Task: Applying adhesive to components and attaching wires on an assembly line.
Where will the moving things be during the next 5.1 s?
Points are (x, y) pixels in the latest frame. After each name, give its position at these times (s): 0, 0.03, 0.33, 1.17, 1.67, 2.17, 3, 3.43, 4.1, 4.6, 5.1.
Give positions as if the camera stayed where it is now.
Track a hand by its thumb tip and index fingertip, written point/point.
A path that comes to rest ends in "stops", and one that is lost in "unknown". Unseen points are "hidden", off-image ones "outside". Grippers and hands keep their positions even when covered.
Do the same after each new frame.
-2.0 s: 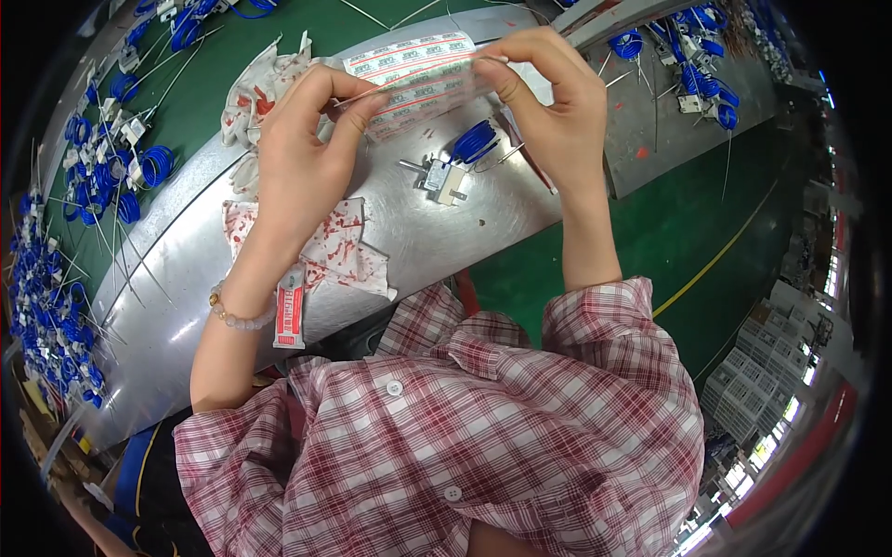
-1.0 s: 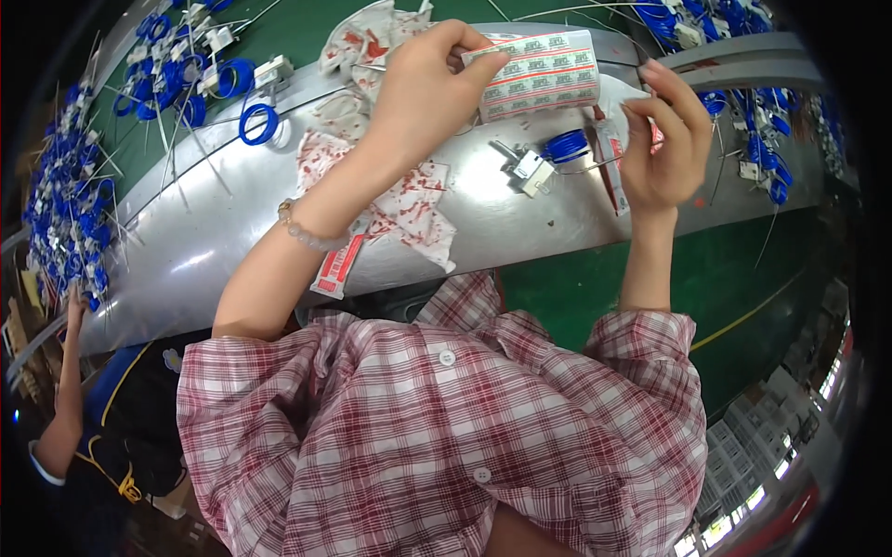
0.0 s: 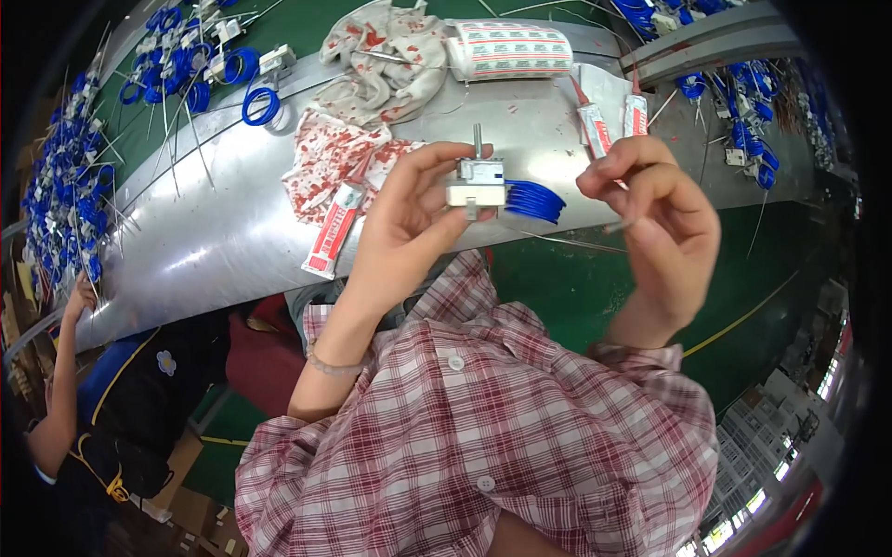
thermostat with blue coil: (478, 185) (466, 188) (396, 205) (264, 207) (276, 203) (286, 199) (297, 198) (295, 191) (122, 309) (113, 310) (104, 303)
small printed label: (617, 226) (620, 232) (631, 216) (209, 220) (222, 216) (216, 221) (252, 209) (264, 193) hidden hidden hidden
left hand: (472, 209)/(466, 148) (457, 213)/(450, 148) (400, 227)/(387, 161) (265, 234)/(229, 153) (270, 233)/(237, 152) (267, 220)/(240, 153) (264, 216)/(243, 155) (256, 204)/(246, 152) (105, 303)/(111, 293) (104, 318)/(111, 325) (62, 302)/(60, 304)
right hand: (635, 214)/(625, 202) (638, 216)/(626, 203) (641, 191)/(637, 180) (214, 206)/(214, 191) (229, 201)/(233, 191) (225, 206)/(229, 197) (227, 204)/(237, 195) (274, 161)/(270, 151) (420, 12)/outside (505, 58)/(498, 43) (555, 33)/(556, 13)

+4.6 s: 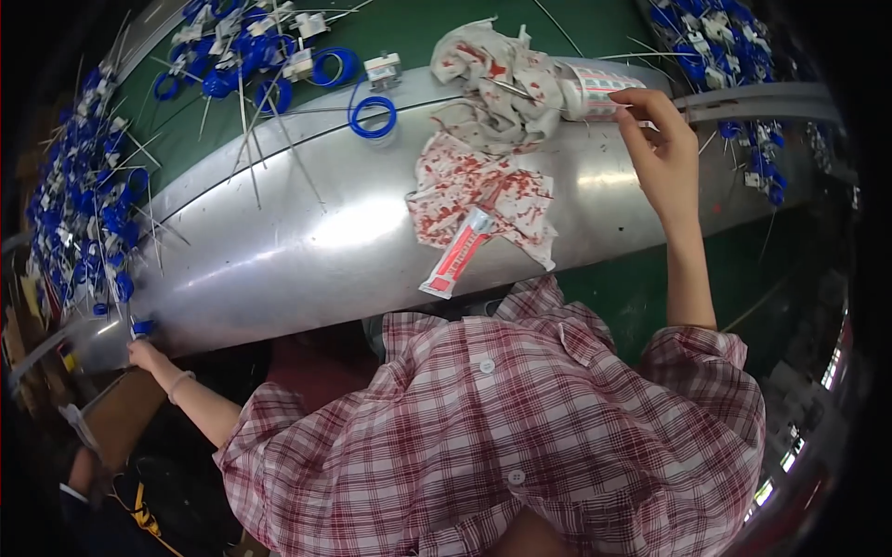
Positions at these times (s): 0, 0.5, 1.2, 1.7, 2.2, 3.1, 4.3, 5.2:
roll of printed labels: (599, 93) (599, 93) (612, 96) (630, 107) (634, 105) stops
thermostat with blue coil: hidden hidden hidden hidden hidden hidden (554, 106) (592, 118)
small printed label: hidden hidden hidden hidden (655, 100) (700, 123) (596, 27) (625, 52)
left hand: (126, 339)/(134, 346) (99, 337)/(93, 337) (601, 83)/(601, 48) (617, 91)/(624, 76) (647, 101)/(634, 92) (592, 36)/(574, 19) (545, 145)/(581, 59) (556, 128)/(585, 106)
right hand: (622, 114)/(616, 98) (645, 87)/(643, 67) (627, 126)/(633, 101) (655, 103)/(661, 88) (660, 111)/(667, 102) (712, 132)/(712, 115) (601, 104)/(593, 35) (644, 99)/(620, 61)

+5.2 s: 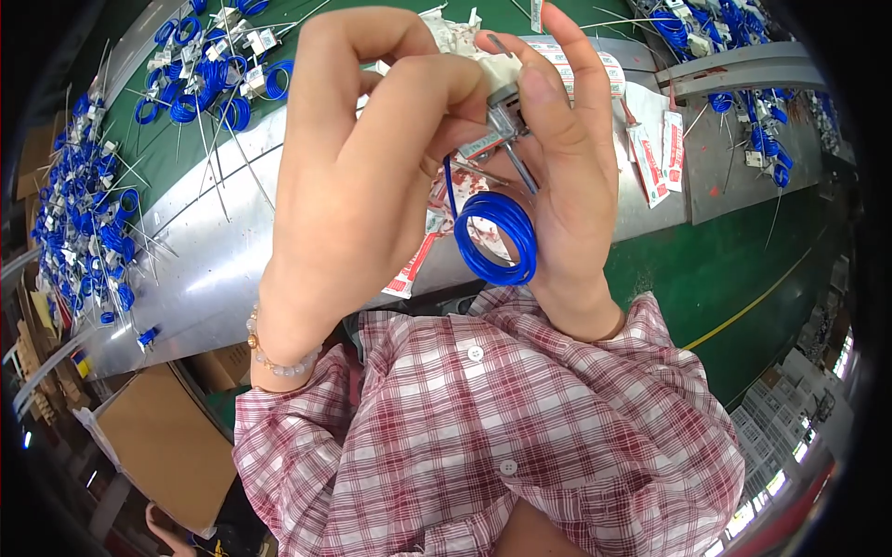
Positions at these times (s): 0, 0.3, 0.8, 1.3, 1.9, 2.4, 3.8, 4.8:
roll of printed labels: (585, 70) (585, 70) (585, 70) (595, 78) (560, 74) (600, 77) stops
thermostat with blue coil: (495, 100) (528, 93) (715, 131) (742, 209) (690, 232) (687, 192) (323, 160) (237, 233)
small printed label: (537, 15) (580, 34) (702, 104) (761, 161) (711, 161) (740, 134) hidden hidden
left hand: (447, 120)/(469, 89) (473, 138)/(500, 120) (516, 15)/(496, 11) (592, 120)/(580, 113) (568, 132)/(562, 120) (607, 99)/(603, 76) (188, 213)/(211, 135) (274, 227)/(229, 156)
right hand: (550, 65)/(549, 28) (622, 82)/(605, 44) (752, 154)/(740, 117) (775, 228)/(769, 170) (732, 236)/(715, 164) (738, 206)/(730, 128) (317, 181)/outside (127, 202)/(125, 171)

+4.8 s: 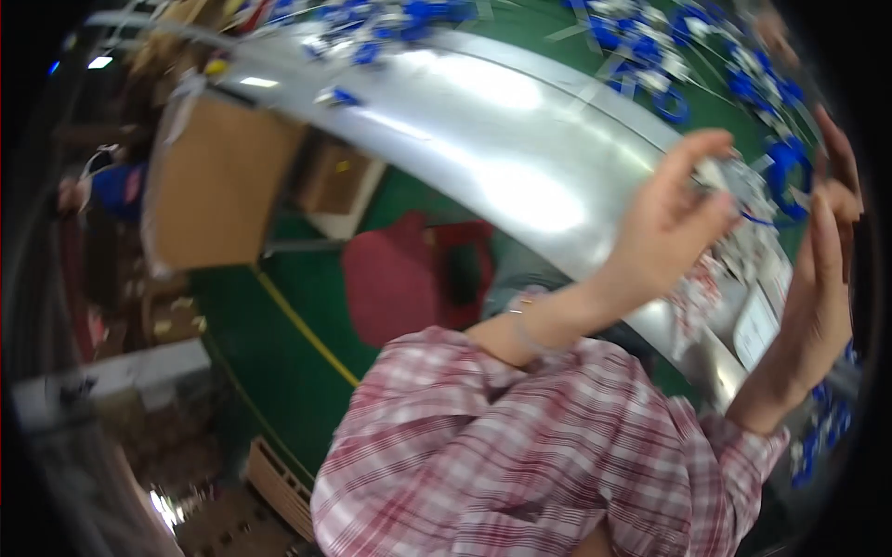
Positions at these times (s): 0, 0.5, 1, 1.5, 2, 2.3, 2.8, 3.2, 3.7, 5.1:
thermostat with blue coil: (732, 188) (705, 154) (712, 177) (699, 160) (721, 183) (721, 185) (712, 177) stops
small printed label: hidden (725, 157) (722, 162) (720, 166) (740, 188) (739, 190) (733, 185) (744, 190) (735, 182) (741, 194)
left hand: (729, 207)/(719, 138) (705, 190)/(692, 107) (707, 200)/(702, 125) (693, 181)/(686, 110) (715, 201)/(709, 129) (719, 204)/(712, 133) (706, 191)/(700, 125) (705, 191)/(698, 124) (703, 183)/(696, 120) (709, 195)/(703, 131)
right hand: (818, 180)/(804, 150) (740, 148)/(749, 143) unknown

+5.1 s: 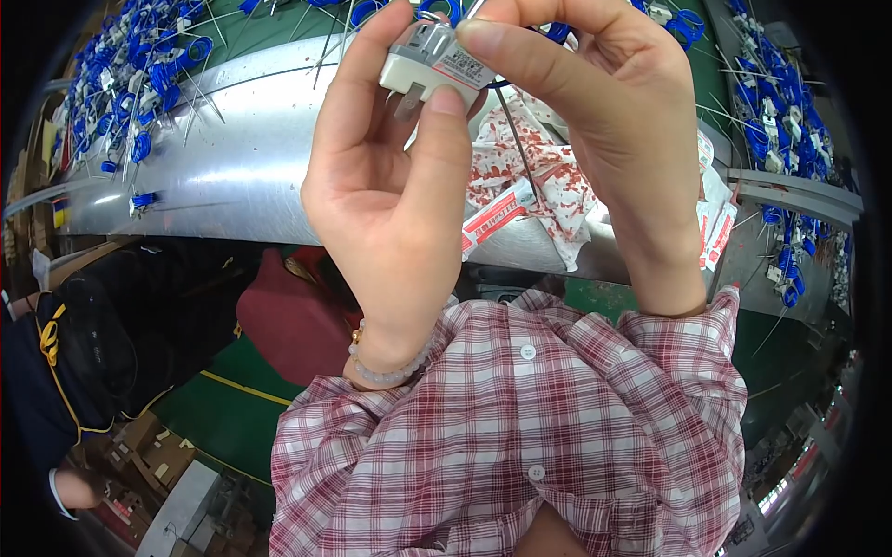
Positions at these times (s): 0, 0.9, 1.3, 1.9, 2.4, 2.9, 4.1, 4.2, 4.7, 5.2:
thermostat with blue coil: (435, 67) (431, 67) (428, 66) (430, 62) (422, 61) (406, 64) (164, 115) (173, 98) stops
red and white adhesive tube: (495, 214) (495, 214) (495, 214) (495, 214) (495, 214) (495, 214) (495, 214) (495, 214) (509, 252) (600, 201)
white rag with red spots: (530, 170) (530, 170) (530, 170) (530, 170) (530, 170) (530, 170) (530, 170) (530, 170) (548, 158) (510, 161)
small printed label: (463, 65) (461, 62) (458, 64) (464, 66) (445, 59) (425, 61) hidden hidden hidden hidden
left hand: (439, 96)/(397, 21) (434, 86)/(396, 17) (432, 84)/(400, 20) (435, 76)/(405, 19) (438, 64)/(406, 16) (405, 59)/(387, 21) (169, 127)/(148, 126) (170, 129)/(151, 124) (465, 174)/(486, 145) (471, 165)/(482, 145)
right hand: (509, 97)/(499, 56) (479, 70)/(490, 47) (475, 56)/(484, 37) (472, 68)/(483, 52) (469, 63)/(481, 36) (546, 29)/outside (618, 238)/(625, 218) (544, 246)/(530, 220) (493, 244)/(489, 233) (548, 173)/(559, 168)

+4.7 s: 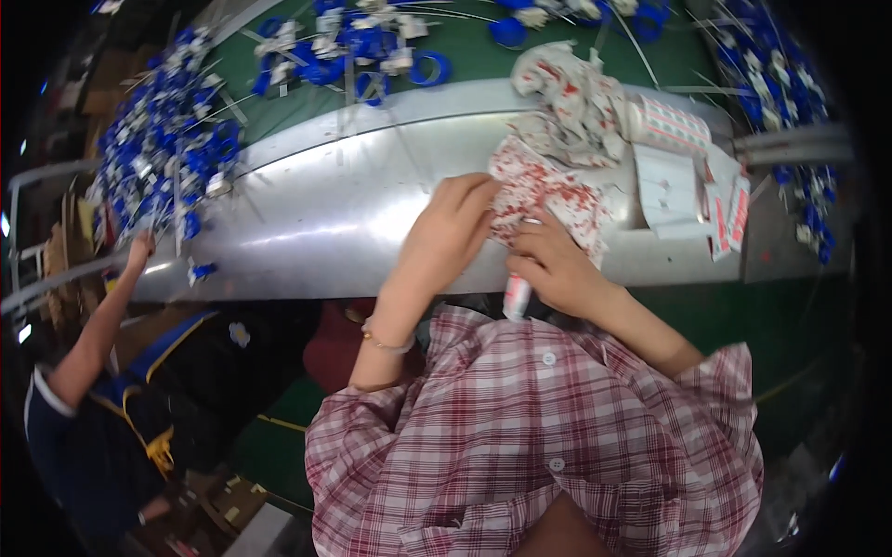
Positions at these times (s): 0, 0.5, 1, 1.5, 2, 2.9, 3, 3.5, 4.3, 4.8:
thermostat with blue coil: (219, 184) (219, 184) (219, 184) (221, 186) (184, 266) (212, 240) stops
thermostat with blue coil: hidden hidden hidden hidden hidden (276, 67) (289, 74) (139, 136) (474, 212) (490, 283)
red and white adhesive tube: (520, 285) (587, 219) (619, 186) (569, 179) (579, 174) (582, 178) (584, 175) (607, 144) (706, 147) (690, 305)
white rag with red spots: (544, 198) (525, 196) (525, 204) stops
left hand: (488, 215)/(500, 186) (492, 205)/(498, 186) (302, 198)/(292, 193) (233, 185)/(211, 192) (193, 249)/(181, 267) (264, 65)/(258, 74) (296, 75)/(281, 87) (154, 117)/(148, 117) (407, 238)/(456, 134) (388, 343)/(483, 173)
right hand: (525, 272)/(519, 263) (558, 201)/(567, 194) (600, 165)/(600, 163) (546, 165)/(548, 163) (559, 158)/(559, 159) (561, 159)/(564, 161) (564, 155)/(565, 158) (601, 128)/(588, 114) (753, 114)/(698, 78) (798, 326)/(778, 181)

